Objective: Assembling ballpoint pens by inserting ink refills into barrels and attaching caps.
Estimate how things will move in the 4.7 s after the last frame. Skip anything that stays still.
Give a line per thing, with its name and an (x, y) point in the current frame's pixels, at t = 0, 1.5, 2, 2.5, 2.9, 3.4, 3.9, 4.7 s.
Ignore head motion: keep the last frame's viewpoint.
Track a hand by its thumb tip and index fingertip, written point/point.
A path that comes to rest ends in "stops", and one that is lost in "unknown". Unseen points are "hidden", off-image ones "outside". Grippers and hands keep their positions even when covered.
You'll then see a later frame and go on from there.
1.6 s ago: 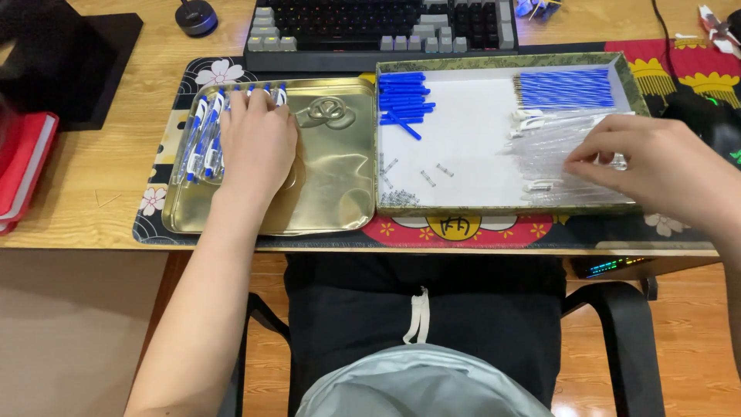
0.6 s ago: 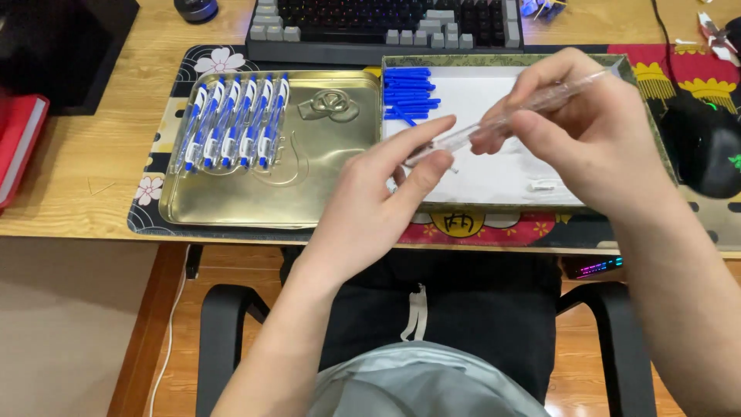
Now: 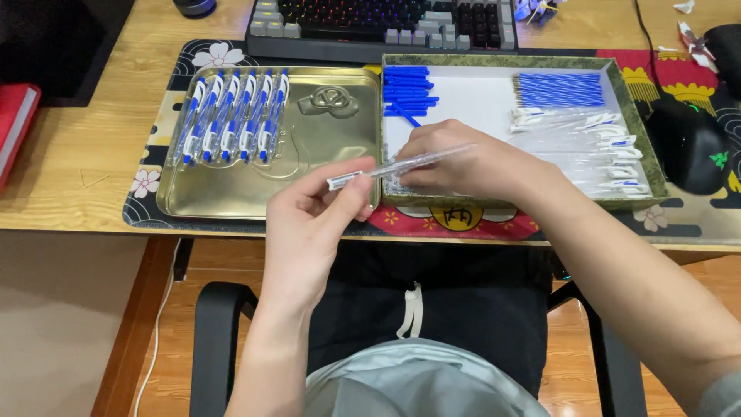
clear pen barrel with white clip: (399, 166) hidden hidden hidden hidden (443, 389) (409, 273) (421, 284)

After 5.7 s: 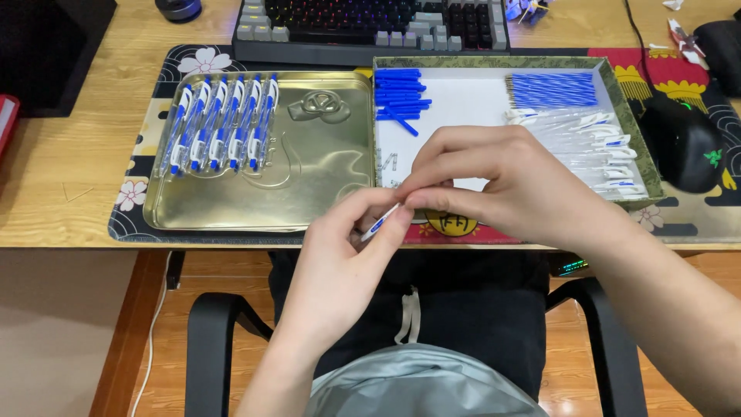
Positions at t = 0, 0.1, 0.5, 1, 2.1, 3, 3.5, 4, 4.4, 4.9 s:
clear pen barrel with white clip: (375, 227) (378, 228) (378, 232) (376, 236) (363, 232) (376, 250) (382, 250) (381, 242) (375, 248) (356, 244)
left hand: (408, 209)/(416, 205) (408, 213)/(418, 201) (407, 218)/(419, 211) (408, 220)/(420, 215) (399, 220)/(409, 216) (420, 237)/(429, 231) (431, 241)/(441, 233) (425, 229)/(436, 224) (419, 231)/(428, 229) (400, 225)/(410, 222)
right hand: (412, 204)/(397, 199) (414, 211)/(387, 199) (531, 85)/(534, 81) (560, 97)/(566, 101) (479, 192)/(459, 191) (670, 315)/(679, 282) (640, 411)/outside unknown

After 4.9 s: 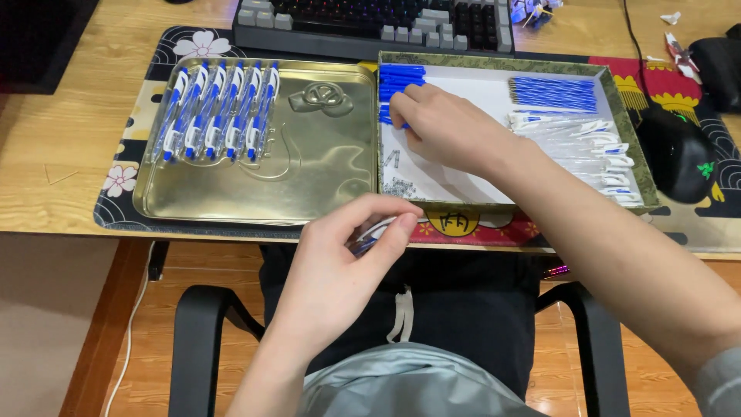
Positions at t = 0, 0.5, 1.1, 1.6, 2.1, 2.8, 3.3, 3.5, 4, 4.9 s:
clear pen barrel with white clip: (364, 240) (342, 213) (384, 246) (398, 248) (399, 248) (384, 245) (399, 242) (402, 243) (444, 222) (358, 190)
blue pen plunger cap: (421, 127) (428, 136) (475, 233) (498, 231) (489, 217) (458, 211) (474, 214) (472, 218) (490, 205) (381, 147)
left hand: (410, 222)/(419, 219) (364, 192)/(385, 179) (430, 234)/(442, 223) (449, 244)/(456, 235) (453, 234)/(460, 227) (435, 232)/(446, 218) (449, 233)/(454, 215) (450, 234)/(455, 220) (471, 223)/(473, 200) (363, 159)/(376, 145)
right hand: (417, 126)/(404, 124) (445, 157)/(422, 127) (450, 237)/(441, 237) (465, 242)/(450, 232) (496, 211)/(503, 201) (470, 207)/(478, 192) (477, 217)/(488, 207) (471, 221)/(476, 217) (527, 194)/(499, 172) (490, 219)/(463, 209)

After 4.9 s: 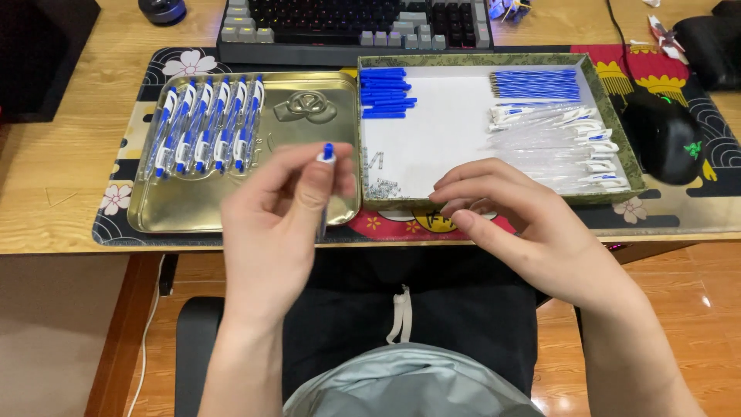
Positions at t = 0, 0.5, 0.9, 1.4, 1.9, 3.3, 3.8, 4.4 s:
clear pen barrel with white clip: (323, 195) (278, 158) (290, 152) (261, 134) (275, 123) (286, 122) (271, 119) (268, 133)
clear pen barrel with white clip: hidden hidden hidden hidden (545, 145) (544, 123) (545, 125) (458, 130)
blue pen plunger cap: (328, 152) (243, 192) hidden hidden hidden hidden hidden (263, 171)
left hand: (323, 164)/(341, 149) (258, 177)/(263, 159) (267, 177)/(272, 161) (252, 158)/(253, 160) (283, 156)/(282, 161) (272, 152)/(274, 139) (259, 149)/(267, 155) (394, 177)/(400, 136)
right hand: (459, 215)/(434, 207) (512, 194)/(494, 192) (525, 180)/(520, 179) (537, 152)/(535, 127) (538, 159)/(532, 149) (545, 131)/(548, 121) (542, 133)/(543, 126) (494, 107)/(500, 94)

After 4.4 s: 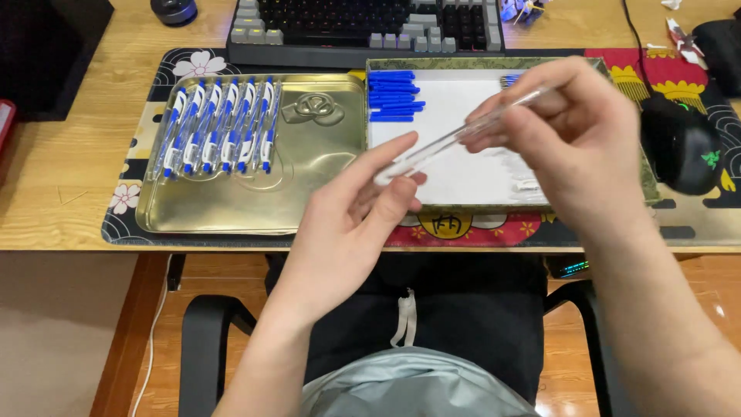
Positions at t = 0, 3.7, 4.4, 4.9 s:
clear pen barrel with white clip: (465, 133) outside (412, 312) (414, 322)
small metal spring: hidden (502, 223) (458, 296) (456, 301)
left hand: (400, 180)/(407, 139) outside (443, 312)/(456, 282) (444, 321)/(458, 283)
right hand: (504, 111)/(510, 97) (507, 233)/(497, 215) (476, 307)/(460, 296) (471, 310)/(456, 297)

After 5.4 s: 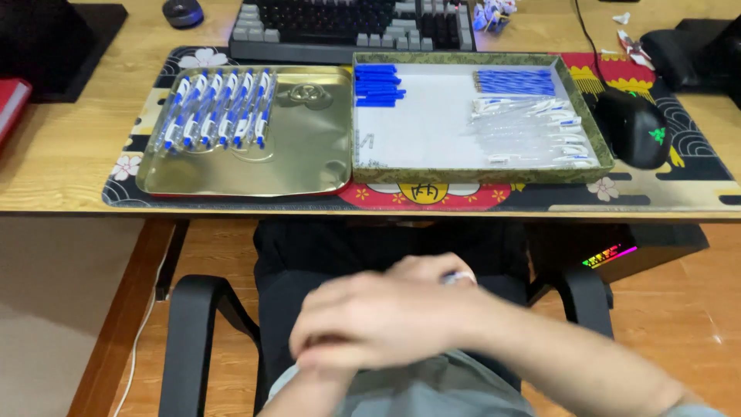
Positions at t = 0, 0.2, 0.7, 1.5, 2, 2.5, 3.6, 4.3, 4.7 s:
clear pen barrel with white clip: (449, 278) (492, 326) (504, 353) (503, 332) (489, 266) (397, 156) (400, 171) (366, 161) (331, 154)
thin blue ink refill: hidden hidden hidden hidden hidden (510, 74) (428, 152) hidden hidden
blue pen plunger cap: hidden hidden hidden hidden hidden hidden (377, 69) (374, 109) (407, 84)
left hand: (461, 289)/(467, 285) (497, 333)/(504, 335) (506, 368)/(506, 362) (511, 336)/(515, 339) (508, 268)/(513, 281) (426, 142)/(432, 154) (423, 166)/(424, 167) (397, 149)/(400, 159) (362, 125)/(378, 125)
right hand: (310, 359)/(306, 347) outside outside (481, 77)/(487, 93) (504, 94)/(510, 98) (499, 83)/(498, 83) (404, 123)/(419, 141) (402, 103)/(397, 105) (417, 95)/(391, 78)

